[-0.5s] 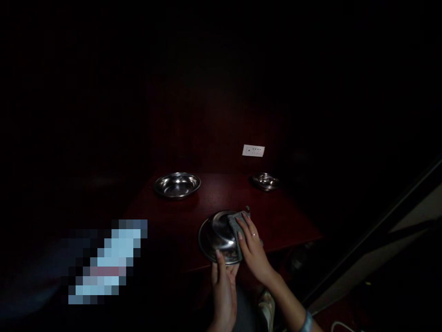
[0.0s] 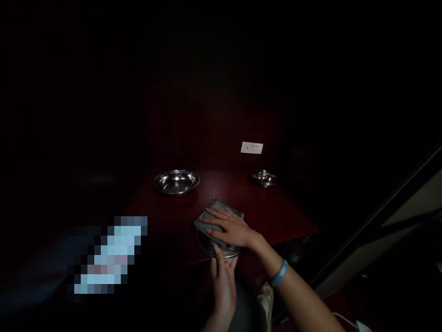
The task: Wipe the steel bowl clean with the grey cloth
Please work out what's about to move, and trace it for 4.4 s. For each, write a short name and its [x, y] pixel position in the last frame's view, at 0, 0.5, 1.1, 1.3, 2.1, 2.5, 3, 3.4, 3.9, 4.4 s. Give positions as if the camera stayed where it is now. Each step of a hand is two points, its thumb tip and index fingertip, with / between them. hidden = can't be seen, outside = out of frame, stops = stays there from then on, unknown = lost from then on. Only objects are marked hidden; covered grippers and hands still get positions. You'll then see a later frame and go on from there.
grey cloth: [217, 223] [229, 213] [235, 238] [229, 235] [213, 227] [237, 233] [237, 221] [229, 230] [212, 221] [230, 214]
right hand: [208, 233]/[201, 221] [226, 210]/[223, 205] [229, 256]/[224, 238] [222, 251]/[214, 237] [201, 241]/[197, 225] [233, 246]/[230, 227] [235, 222]/[235, 210] [219, 245]/[212, 228] [198, 227]/[195, 222] [230, 213]/[226, 204]

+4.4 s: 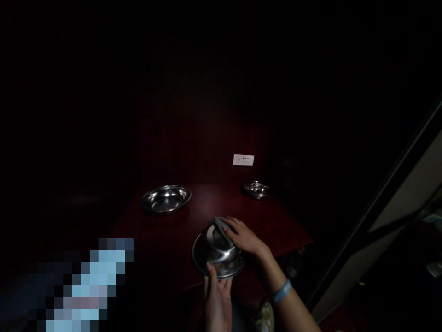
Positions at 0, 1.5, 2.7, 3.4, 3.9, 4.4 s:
round steel bowl: [218, 250] [213, 238] [215, 240] [213, 240] [215, 241] hidden
grey cloth: [223, 230] [218, 230] [226, 233] [219, 232] [216, 223] [223, 232]
left hand: [213, 264]/[213, 252] [211, 249]/[217, 237] [207, 251]/[214, 239] [207, 254]/[211, 239] [206, 250]/[215, 238] unknown
right hand: [223, 229]/[219, 220] [197, 245]/[200, 225] [218, 247]/[216, 228] [207, 244]/[207, 227] [213, 223]/[213, 214] [209, 240]/[211, 225]

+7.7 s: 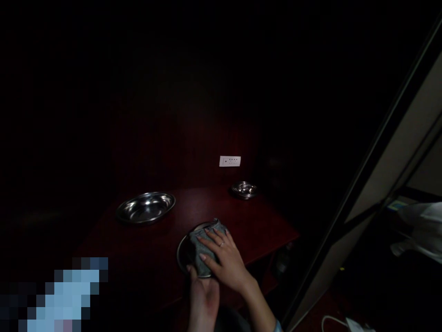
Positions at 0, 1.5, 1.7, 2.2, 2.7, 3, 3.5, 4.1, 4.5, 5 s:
round steel bowl: [200, 250] [209, 251] [209, 250] [205, 251] [208, 240] [211, 233] [226, 206] [223, 203] [222, 207] [219, 203]
grey cloth: [208, 243] [225, 243] [221, 230] [196, 246] [225, 251] [227, 239] [242, 218] [227, 222] [225, 227] [225, 223]
left hand: [196, 262]/[200, 247] [198, 259]/[209, 246] [194, 260]/[209, 244] [195, 261]/[202, 249] unknown
right hand: [202, 258]/[199, 238] [227, 249]/[221, 236] [221, 226]/[217, 219] [193, 247]/[186, 240] [223, 276]/[220, 247] [226, 258]/[227, 232] [240, 216]/[238, 210] [225, 214]/[224, 213] [222, 218]/[220, 217] [228, 215]/[227, 211]

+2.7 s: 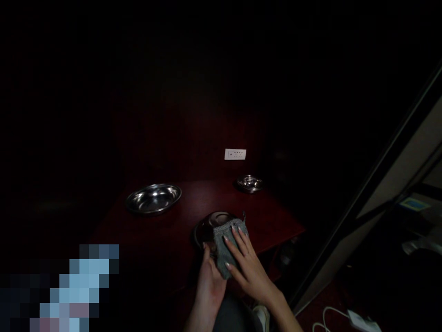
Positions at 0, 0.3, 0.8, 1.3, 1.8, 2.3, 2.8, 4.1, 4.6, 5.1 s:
round steel bowl: [213, 231] [216, 225] [231, 199] [227, 196] [226, 199] [224, 195] [218, 199] [222, 199] stops
grey cloth: [230, 243] [232, 231] [247, 211] [232, 214] [230, 219] [230, 215] [227, 220] [228, 219] [234, 217] [230, 219]
right hand: [228, 267]/[225, 239] [231, 250]/[232, 225] [245, 209]/[243, 203] [230, 207]/[229, 206] [227, 211]/[225, 210] [232, 208]/[231, 204] [233, 210]/[233, 207] [231, 211]/[231, 210] [237, 208]/[236, 205] [231, 211]/[233, 207]

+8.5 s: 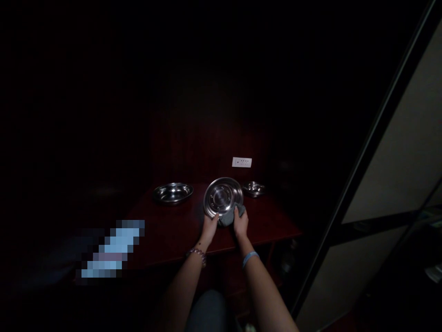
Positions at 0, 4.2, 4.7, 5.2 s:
grey cloth: [231, 215] [228, 226] [242, 207] [254, 202]
left hand: [219, 211]/[214, 203] [204, 209]/[209, 209] [203, 207]/[208, 211] [199, 209]/[201, 210]
right hand: [237, 207]/[236, 206] [231, 241]/[218, 229] [247, 217]/[236, 209] [259, 202]/[254, 201]

